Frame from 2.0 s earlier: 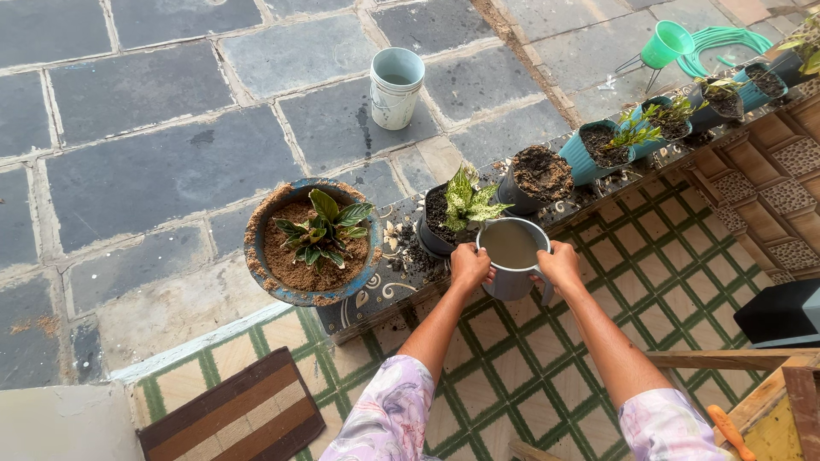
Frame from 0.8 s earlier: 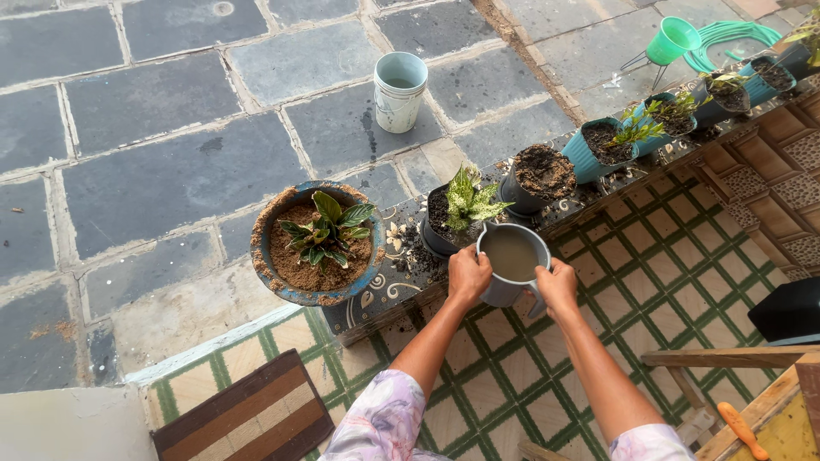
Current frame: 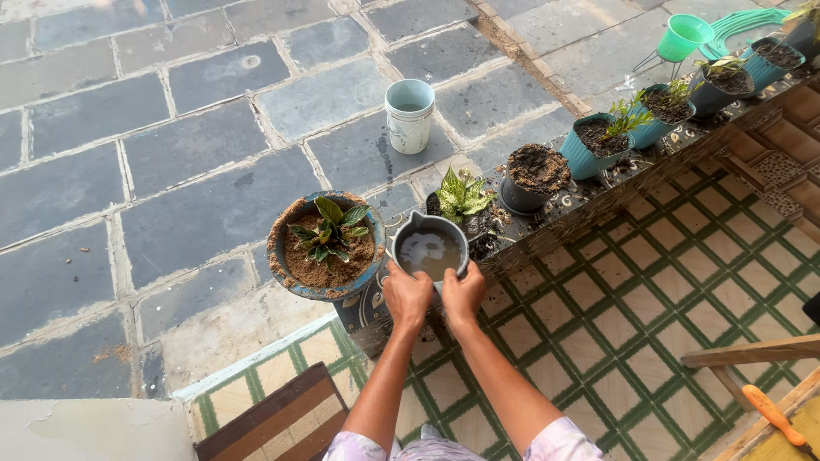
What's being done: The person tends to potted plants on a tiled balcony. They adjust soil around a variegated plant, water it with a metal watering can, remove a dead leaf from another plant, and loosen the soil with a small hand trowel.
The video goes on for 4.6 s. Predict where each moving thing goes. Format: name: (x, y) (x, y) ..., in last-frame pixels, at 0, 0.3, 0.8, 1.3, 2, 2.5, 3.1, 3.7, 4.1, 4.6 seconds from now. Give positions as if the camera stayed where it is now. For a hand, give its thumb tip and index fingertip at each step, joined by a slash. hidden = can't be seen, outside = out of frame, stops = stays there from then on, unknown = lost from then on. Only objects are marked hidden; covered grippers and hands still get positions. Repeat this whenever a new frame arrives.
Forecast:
grey watering jug: (429, 252) (410, 218) (376, 149) (380, 134) (400, 155) (409, 159) (416, 161) (402, 144) (405, 99) (533, 160)
left hand: (415, 274)/(398, 268) (384, 234)/(376, 234) (343, 163)/(341, 154) (358, 143)/(357, 137) (383, 157)/(383, 150) (393, 161)/(391, 152) (400, 160)/(398, 153) (382, 151)/(380, 147) (388, 109)/(391, 107) (498, 153)/(497, 156)
right hand: (450, 269)/(452, 261) (419, 237)/(442, 230) (377, 184)/(395, 179) (378, 169)/(399, 169) (395, 186)/(418, 191) (399, 190)/(418, 197) (401, 190)/(419, 197) (401, 178)/(424, 179) (440, 124)/(445, 124) (559, 179)/(553, 183)

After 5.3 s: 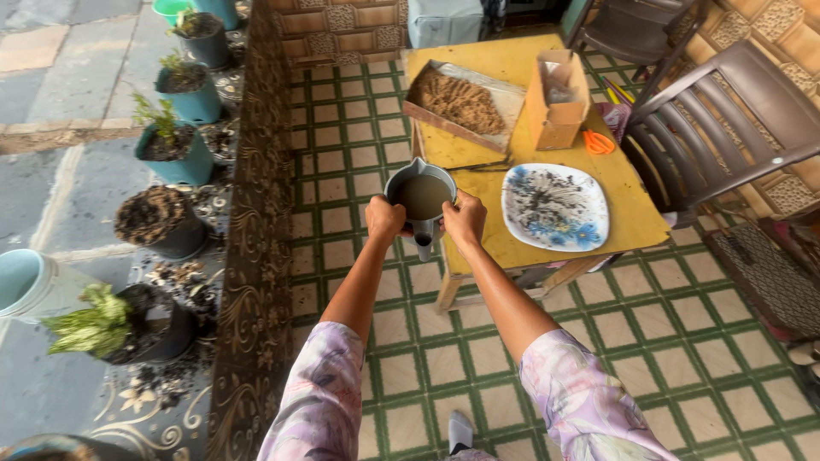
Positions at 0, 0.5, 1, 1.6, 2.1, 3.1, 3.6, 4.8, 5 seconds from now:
grey watering jug: (420, 197) (520, 216) (572, 224) (558, 254) hidden hidden hidden hidden hidden
large round blue pot with dark-leaved plant: (64, 451) (64, 451) (64, 451) (64, 451) (102, 404) (116, 394) (117, 387) (163, 374) (166, 372)
left hand: (396, 209)/(398, 208) (490, 229)/(487, 227) (539, 228)/(527, 231) (305, 348)/(301, 342) (125, 452)/(88, 455) (103, 456)/outside (103, 453)/(104, 460) (155, 437)/(150, 447) (153, 434)/(153, 442)
right hand: (446, 203)/(447, 187) (534, 226)/(533, 219) (587, 218)/(595, 217) (326, 320)/(324, 316) (196, 366)/(201, 339) (179, 351)/(189, 320) (192, 343)/(195, 337) (218, 332)/(229, 314) (222, 332)/(235, 317)

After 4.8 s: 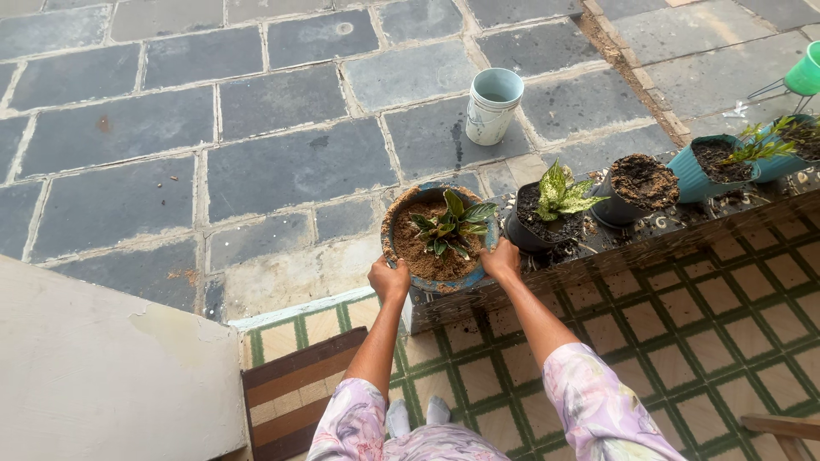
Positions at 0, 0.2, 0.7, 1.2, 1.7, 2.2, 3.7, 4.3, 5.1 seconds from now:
left hand: (400, 262)/(391, 262) (401, 260)/(395, 262) (406, 262)/(386, 260) (446, 269)/(443, 267) (444, 272)/(443, 275) (444, 273)/(446, 269) (443, 269)/(443, 269) (439, 278)/(443, 266) (422, 257)/(424, 240)
right hand: (484, 251)/(498, 248) (486, 255)/(499, 255) (491, 249)/(511, 246) (467, 285)/(464, 273) (466, 291)/(454, 266) (480, 284)/(472, 282) (474, 268)/(472, 259) (464, 271)/(461, 266) (466, 270)/(459, 251)

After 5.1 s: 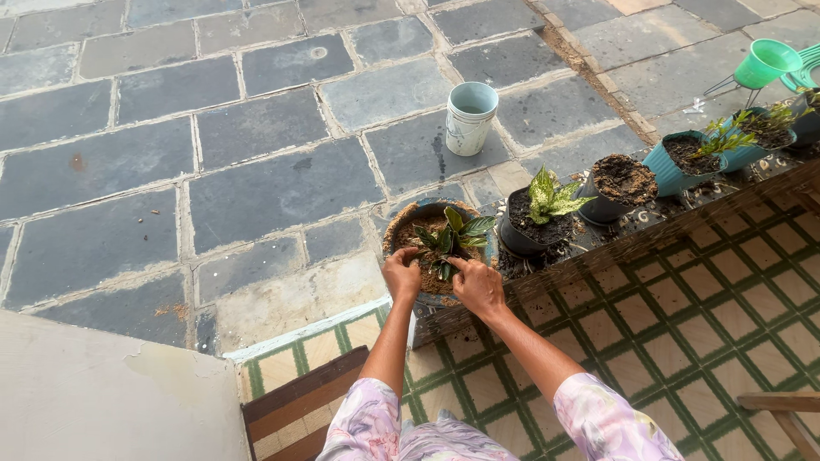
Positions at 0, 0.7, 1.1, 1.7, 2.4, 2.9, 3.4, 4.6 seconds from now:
left hand: (415, 265)/(416, 248) (409, 263)/(436, 252) (409, 268)/(407, 233) (402, 260)/(431, 231) (393, 263)/(408, 238) (424, 254)/(421, 253) (411, 260)/(414, 254) (401, 264)/(404, 268)
right hand: (460, 273)/(451, 256) (463, 277)/(451, 258) (462, 278)/(451, 257) (465, 279)/(451, 258) (465, 279)/(453, 256) (459, 275)/(448, 253) (443, 270)/(438, 269) (438, 255)/(435, 258)

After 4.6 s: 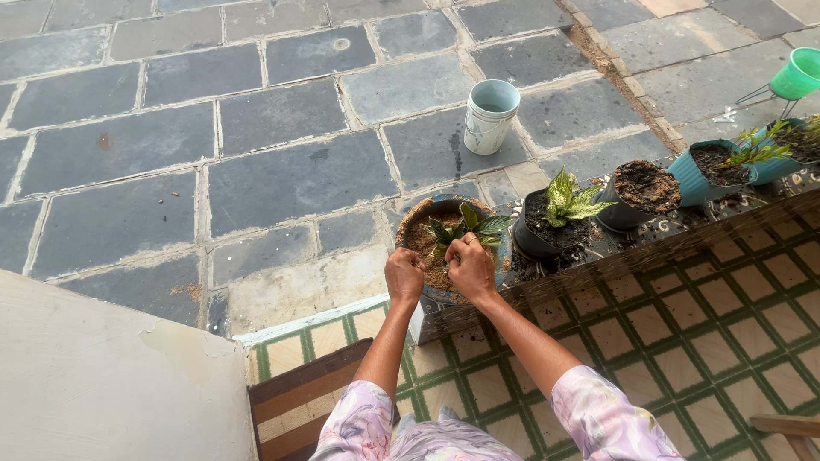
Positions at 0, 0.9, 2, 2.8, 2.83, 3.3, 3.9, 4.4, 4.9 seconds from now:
left hand: (415, 262)/(418, 267) (428, 257)/(429, 255) (427, 257)/(426, 252) (431, 254)/(432, 252) (432, 255)/(432, 252) (432, 258)/(429, 258) (430, 262)/(427, 262) (434, 268)/(433, 269) (440, 268)/(436, 270)

